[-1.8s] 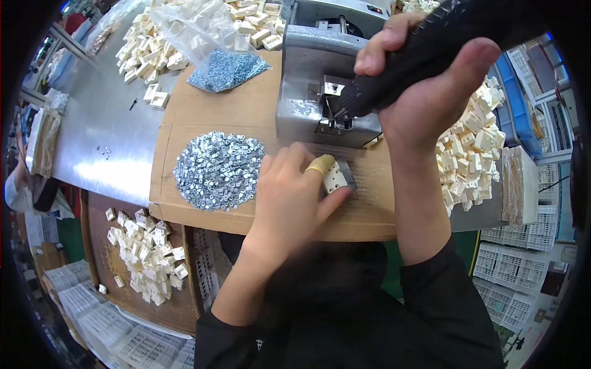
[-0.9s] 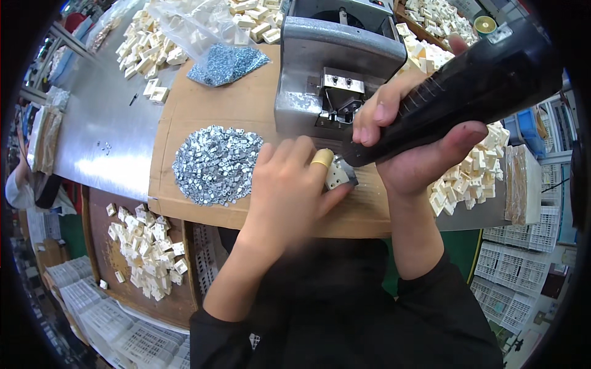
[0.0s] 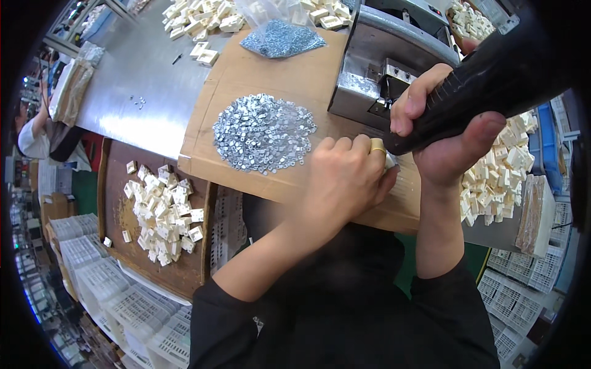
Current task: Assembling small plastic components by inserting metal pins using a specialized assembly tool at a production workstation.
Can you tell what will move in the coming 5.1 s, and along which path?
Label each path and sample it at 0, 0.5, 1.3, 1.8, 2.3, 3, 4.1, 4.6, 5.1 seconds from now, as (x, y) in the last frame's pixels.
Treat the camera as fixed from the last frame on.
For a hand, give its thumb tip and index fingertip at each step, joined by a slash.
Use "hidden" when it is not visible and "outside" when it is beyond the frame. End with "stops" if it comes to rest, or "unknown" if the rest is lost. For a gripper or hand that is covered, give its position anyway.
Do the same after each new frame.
black electric screwdriver: (480, 83) (422, 32) stops
cream plastic housing: (389, 161) (336, 185) hidden hidden hidden hidden hidden hidden hidden
brown cardboard sheet: (319, 134) (319, 134) (323, 140) (321, 142) (323, 139) (322, 140) (329, 139) (333, 135) (333, 135)
left hand: (389, 170)/(367, 165) (347, 197)/(312, 181) (206, 174)/(224, 185) (211, 175)/(222, 193) (216, 172)/(228, 190) (206, 161)/(222, 179) (242, 177)/(242, 175) (306, 150)/(309, 144) (320, 144)/(318, 137)
right hand: (508, 127)/(448, 31) (475, 206)/(499, 144) (386, 228)/(392, 208) (392, 230)/(397, 207) (402, 225)/(407, 204) (401, 224)/(408, 208) (412, 207)/(419, 200) (424, 220)/(427, 217) (454, 133)/(457, 128)

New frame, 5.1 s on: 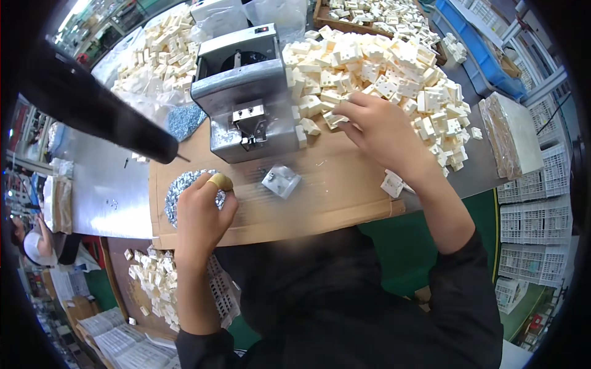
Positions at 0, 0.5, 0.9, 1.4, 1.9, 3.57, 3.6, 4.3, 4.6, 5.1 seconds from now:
black electric screwdriver: (92, 106) (92, 106) (92, 106) (92, 106) (92, 106) (330, 35) (332, 33) (374, 87) (373, 86) (357, 91)
cream plastic housing: (334, 118) (326, 145) (293, 160) (284, 167) (274, 179) (282, 187) (282, 187) (280, 188) (279, 187) (293, 185)
left hand: (230, 192)/(226, 187) (269, 171)/(266, 165) (272, 178)/(268, 172) (275, 181)/(270, 178) (285, 207)/(265, 170) (288, 196)/(275, 171) (289, 196)/(276, 171) (290, 197)/(273, 173) (287, 196)/(271, 172) (298, 192)/(276, 189)
right hand: (343, 121)/(344, 115) (322, 149)/(327, 134) (286, 165)/(287, 150) (290, 176)/(285, 163) (285, 188)/(273, 169) (311, 33)/outside (309, 33)/outside (358, 109)/(319, 39) (315, 117)/(302, 49) (270, 134)/(265, 73)

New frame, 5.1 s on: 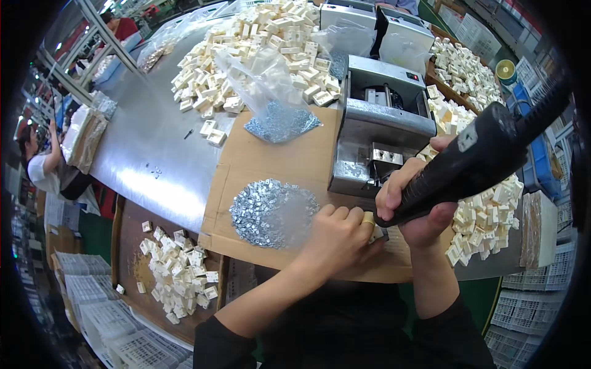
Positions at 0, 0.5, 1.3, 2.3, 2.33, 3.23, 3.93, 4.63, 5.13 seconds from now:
black electric screwdriver: (457, 166) (459, 147) (349, 67) stops
cream plastic housing: (377, 232) (382, 220) hidden hidden hidden hidden hidden hidden hidden
cream plastic housing: hidden hidden hidden (519, 164) (515, 169) (395, 220) (386, 214) (389, 220) (408, 213)
small square metal nut: hidden hidden hidden (227, 202) (227, 203) (374, 214) (368, 197) (370, 211) hidden
left hand: (378, 238)/(359, 230) (385, 223)/(363, 217) (256, 209)/(254, 197) (221, 196)/(219, 200) (224, 198)/(224, 199) (369, 204)/(366, 201) (365, 204)/(364, 197) (362, 212)/(359, 204) (367, 214)/(365, 207)
right hand: (455, 210)/(426, 132) (469, 198)/(410, 154) (459, 251)/(453, 245) (519, 152)/(511, 146) (517, 157)/(506, 152) (381, 221)/(381, 212) (371, 211)/(374, 205) (388, 220)/(385, 209) (401, 215)/(397, 197)

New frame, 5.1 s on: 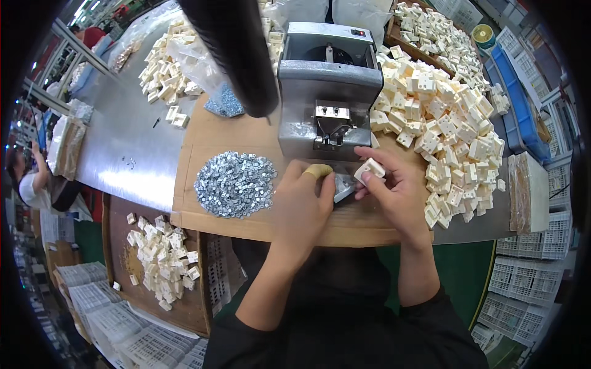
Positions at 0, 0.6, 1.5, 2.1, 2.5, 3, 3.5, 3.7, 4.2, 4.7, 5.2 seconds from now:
black electric screwdriver: (233, 42) (233, 42) (414, 43) (427, 68) (424, 67) (423, 108) (403, 99) (400, 95) (487, 106) stops
cream plastic housing: (369, 172) (341, 174) (331, 185) (331, 185) (330, 184) (331, 186) (350, 179) (301, 200) (188, 245) hidden hidden
left hand: (328, 177)/(325, 170) (327, 179)/(324, 173) (333, 201)/(327, 163) (335, 196)/(324, 170) (336, 196)/(322, 169) (336, 195)/(321, 171) (349, 192)/(329, 180) (352, 189)/(334, 180) (198, 250)/(183, 251) (188, 206)/(184, 197) (186, 200)/(185, 196)
right hand: (362, 174)/(356, 156) (343, 183)/(342, 167) outside (477, 72)/(410, 9) (477, 76)/(392, 2) (446, 132)/(396, 52) (444, 104)/(371, 54) (432, 100)/(364, 54) (511, 163)/(501, 120) (473, 178)/(467, 171) (462, 96)/(469, 89)

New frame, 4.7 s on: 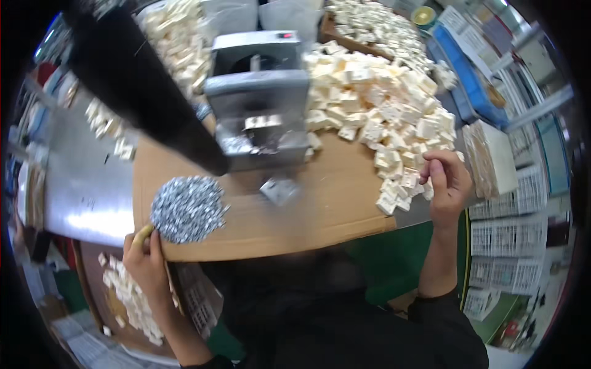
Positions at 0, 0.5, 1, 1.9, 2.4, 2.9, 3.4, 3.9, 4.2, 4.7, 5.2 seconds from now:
black electric screwdriver: (143, 83) (143, 83) (143, 83) (143, 83) (319, 43) (367, 57) (354, 56) (365, 76) (361, 88) (305, 77) (243, 67)
cream plastic housing: hidden (411, 81) (331, 164) (280, 187) (277, 193) (280, 191) (280, 192) (279, 191) (279, 192) stops
left hand: (153, 233)/(148, 224) (150, 227)/(149, 224) (276, 184)/(271, 176) (272, 211)/(256, 175) (289, 206)/(270, 168) (290, 201)/(274, 177) (290, 202)/(273, 178) (289, 202)/(274, 177) (289, 199)/(271, 176) (292, 201)/(269, 198) (288, 198)/(271, 186)
right hand: (431, 159)/(424, 154) (411, 81)/(418, 73) (332, 165)/(331, 146) (291, 191)/(287, 174) outside/(270, 24) (417, 66)/(312, 72) (397, 60)/(299, 78) (385, 100)/(288, 124) (363, 124)/(281, 131) (261, 139)/(265, 66) (248, 144)/(248, 78)

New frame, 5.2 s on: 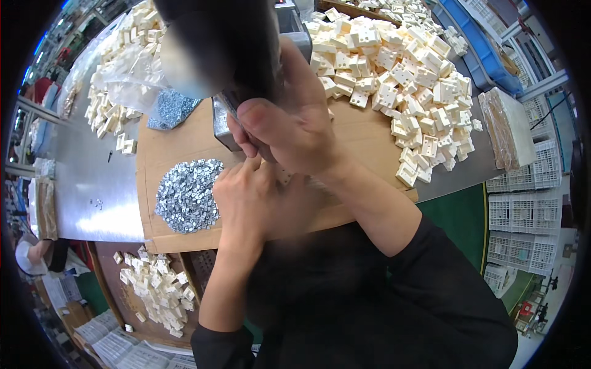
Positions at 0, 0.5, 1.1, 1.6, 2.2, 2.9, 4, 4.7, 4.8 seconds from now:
black electric screwdriver: (231, 46) (224, 39) (317, 20) (317, 20) (317, 20) (317, 20) outside (382, 24) (398, 43)
cream plastic housing: (284, 174) (292, 167) (148, 294) hidden hidden hidden hidden hidden hidden
cream plastic housing: hidden hidden (423, 51) (418, 115) (307, 150) (298, 153) (293, 168) stops
left hand: (294, 176)/(274, 165) (283, 168)/(271, 171) (156, 289)/(148, 294) (236, 174)/(229, 171) (273, 165)/(269, 159) (283, 166)/(278, 156) (301, 177)/(282, 156) stops
right hand: (229, 119)/(226, 49) (248, 109)/(264, 25) (417, 50)/(427, 41) (412, 125)/(420, 89) (308, 153)/(301, 134) (300, 161)/(298, 146) unknown

